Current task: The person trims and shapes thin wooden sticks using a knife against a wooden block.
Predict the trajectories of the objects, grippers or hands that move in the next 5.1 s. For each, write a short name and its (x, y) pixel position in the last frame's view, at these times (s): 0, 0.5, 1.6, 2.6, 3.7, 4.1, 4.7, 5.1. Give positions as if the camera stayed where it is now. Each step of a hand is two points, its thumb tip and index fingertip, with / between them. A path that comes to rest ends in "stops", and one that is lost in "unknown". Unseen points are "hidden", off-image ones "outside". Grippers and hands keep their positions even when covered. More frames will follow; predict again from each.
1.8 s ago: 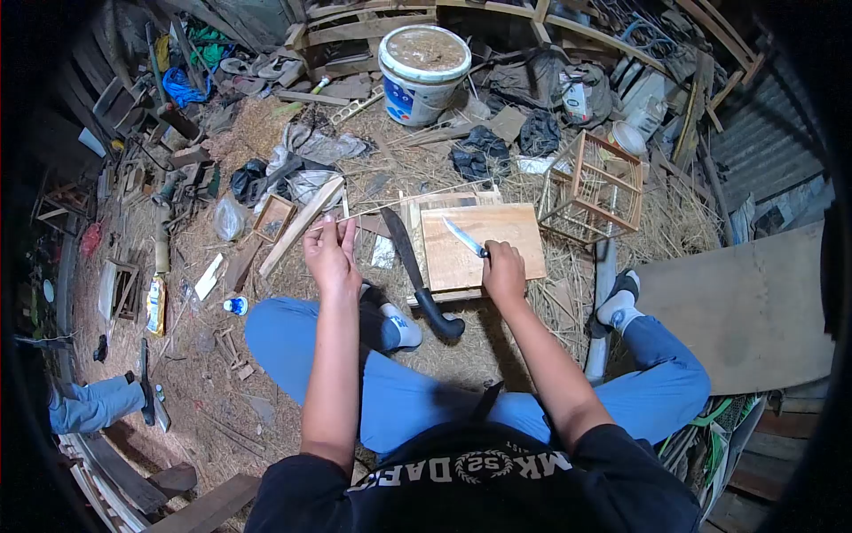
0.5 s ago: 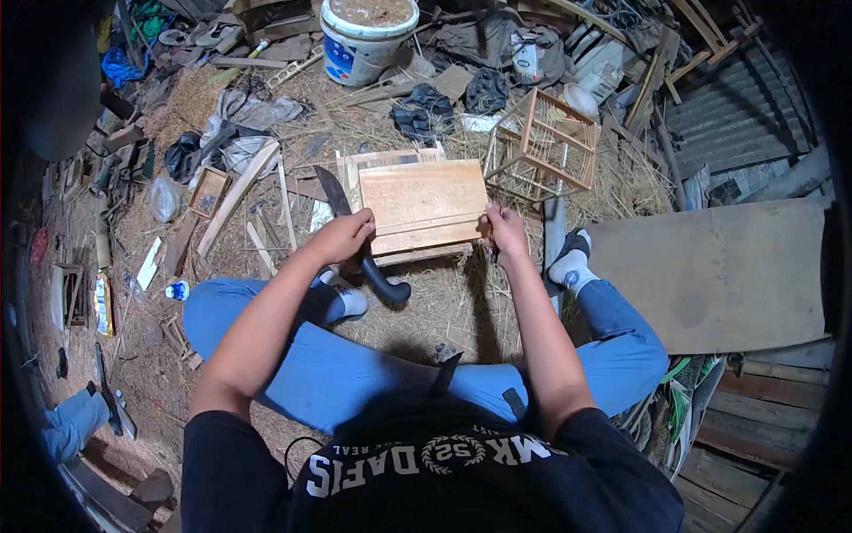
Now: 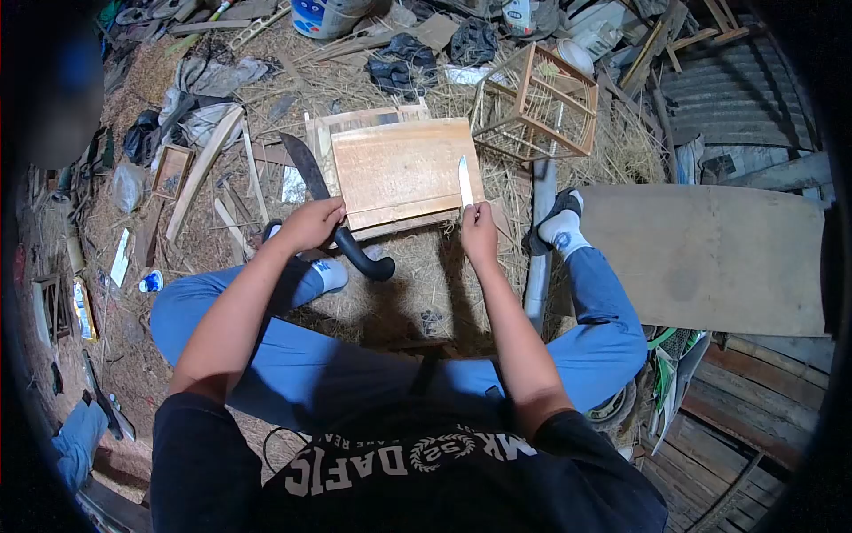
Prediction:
small knife with shiny blade: (467, 193) (475, 190) (473, 190) (450, 199) (463, 199) (441, 198) (403, 208) (411, 206)
right hand: (469, 206)/(472, 211) (474, 201)/(472, 213) (470, 199)/(467, 214) (451, 210)/(450, 226) (460, 210)/(457, 229) (442, 211)/(440, 229) (408, 220)/(406, 235) (417, 216)/(418, 234)

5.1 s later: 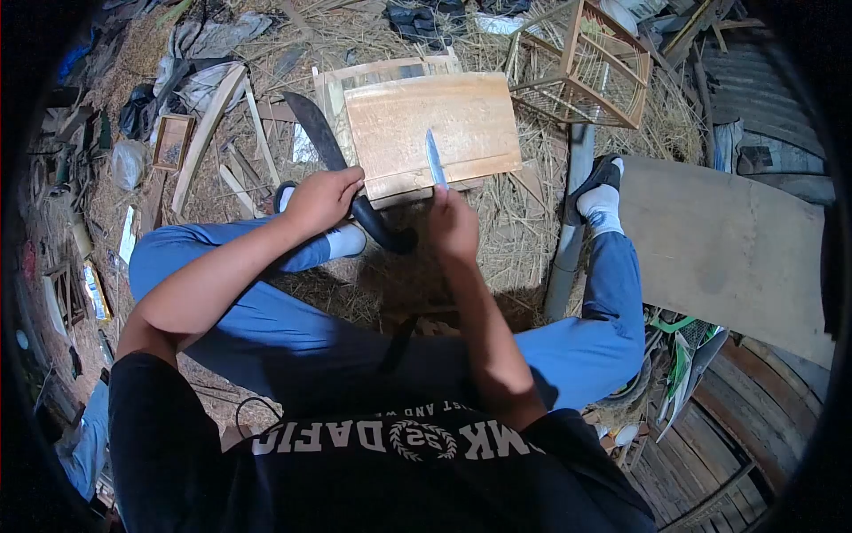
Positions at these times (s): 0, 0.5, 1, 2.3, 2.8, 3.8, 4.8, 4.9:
small knife with shiny blade: (438, 172) (463, 170) (394, 186) (469, 165) (460, 166) (423, 177) (446, 170) (504, 161)
thin wooden stick: (426, 168) (425, 168) (427, 167) (450, 167) stops
left hand: (360, 184)/(357, 182) (360, 186)/(355, 185) (358, 184)/(355, 184) (393, 218)/(410, 169) (392, 217)/(411, 170) (387, 227)/(410, 170) (384, 230)/(407, 170) (382, 232)/(408, 170)
right hand: (445, 186)/(445, 203) (442, 194)/(439, 201) (402, 202)/(405, 220) (473, 180)/(469, 195) (470, 179)/(464, 195) (430, 193)/(429, 205) (453, 185)/(450, 197) (505, 173)/(494, 186)

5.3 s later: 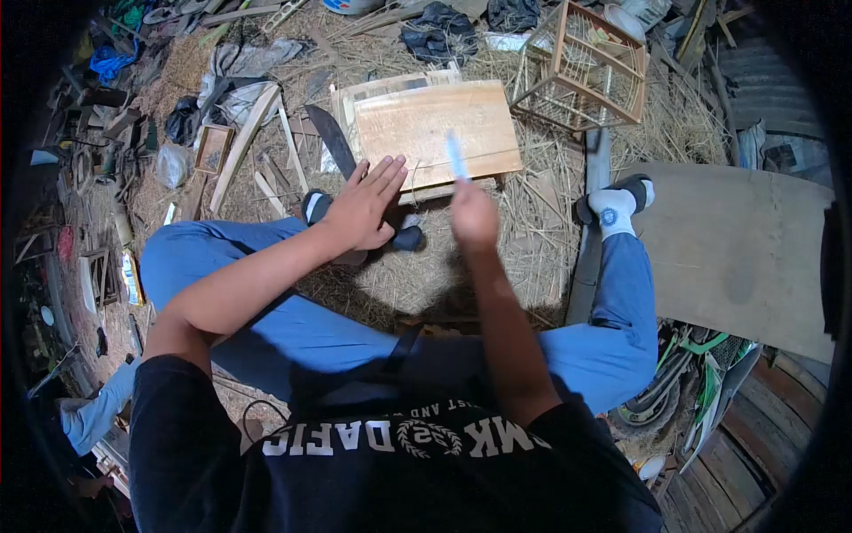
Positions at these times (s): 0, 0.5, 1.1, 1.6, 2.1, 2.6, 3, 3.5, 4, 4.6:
small knife with shiny blade: (459, 167) (458, 169) (487, 161) (484, 158) (483, 157) (484, 157) (465, 161) (431, 172) (474, 164) (489, 165)
right hand: (463, 179)/(462, 193) (457, 182)/(457, 197) (485, 175)/(483, 188) (486, 171)/(483, 189) (485, 170)/(482, 185) (484, 168)/(482, 184) (465, 175)/(464, 189) (435, 185)/(436, 199) (473, 176)/(471, 195) (488, 176)/(485, 193)

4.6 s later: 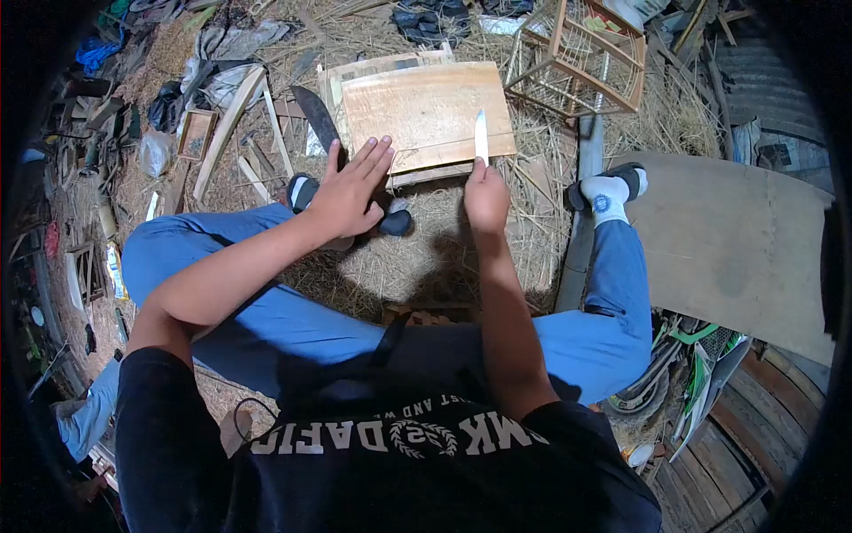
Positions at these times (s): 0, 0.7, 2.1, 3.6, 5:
small knife with shiny blade: (482, 148) (499, 144) (482, 141) (450, 153) (457, 156)
left hand: (370, 205)/(390, 147) (365, 200)/(392, 152) (396, 219)/(410, 160) unknown
right hand: (481, 159)/(477, 177) (498, 156)/(492, 173) (488, 154)/(486, 174) (456, 166)/(456, 180) (461, 167)/(462, 184)

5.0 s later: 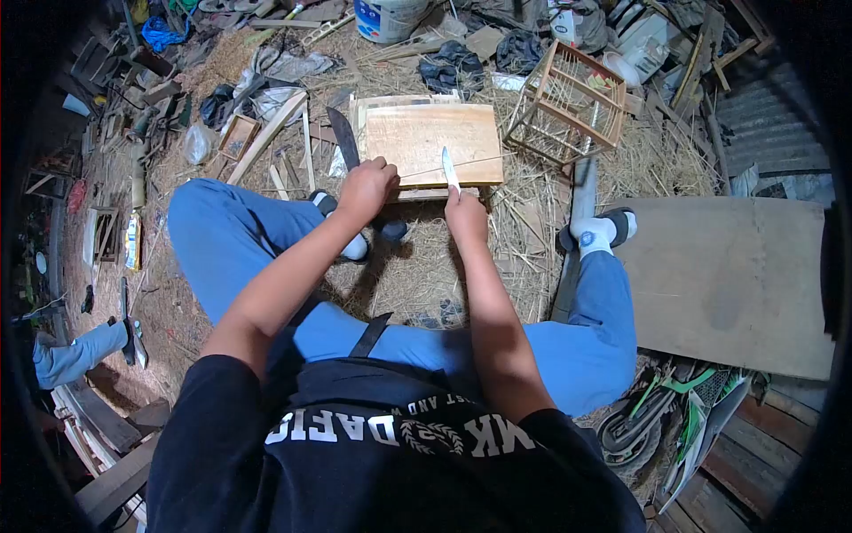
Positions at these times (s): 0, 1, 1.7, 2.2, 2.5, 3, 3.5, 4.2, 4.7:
small knife with shiny blade: (451, 177) (495, 169) (499, 168) (490, 167) (488, 168) (496, 170) (474, 170) (479, 170) (437, 178)
left hand: (395, 179)/(389, 178) (412, 165)/(412, 161) (415, 164)/(407, 132) stops
right hand: (453, 186)/(454, 203) (496, 177)/(495, 195) (499, 178)/(498, 195) (491, 177)/(491, 194) (490, 178)/(485, 196) (489, 177)/(483, 193) (477, 180)/(474, 193) (476, 180)/(474, 199) (439, 189)/(440, 206)

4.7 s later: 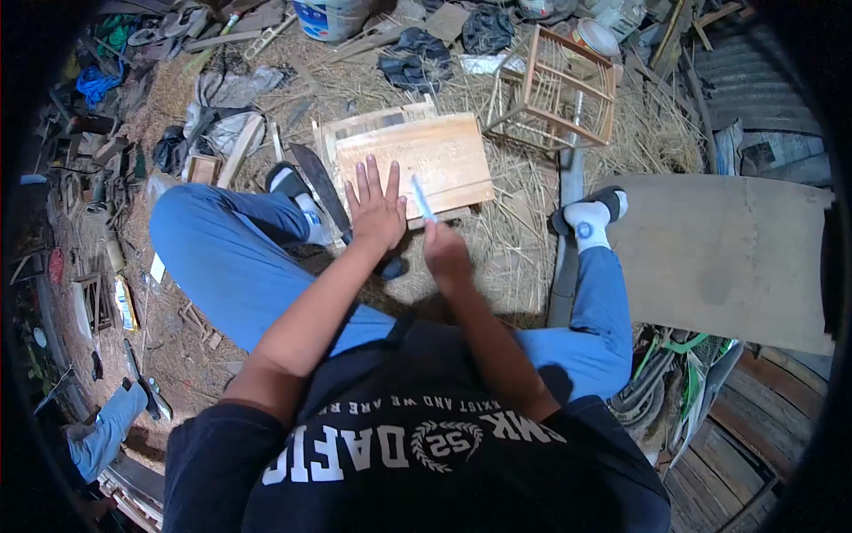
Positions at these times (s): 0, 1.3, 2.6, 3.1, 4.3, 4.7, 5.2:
small knife with shiny blade: (426, 208) (470, 190) (441, 201) (473, 192) (444, 200) (484, 188) (434, 198)
right hand: (431, 221)/(434, 236) (476, 202)/(474, 217) (444, 212)/(446, 228) (473, 202)/(470, 219) (447, 213)/(447, 227) (481, 199)/(480, 214) (437, 212)/(440, 225)

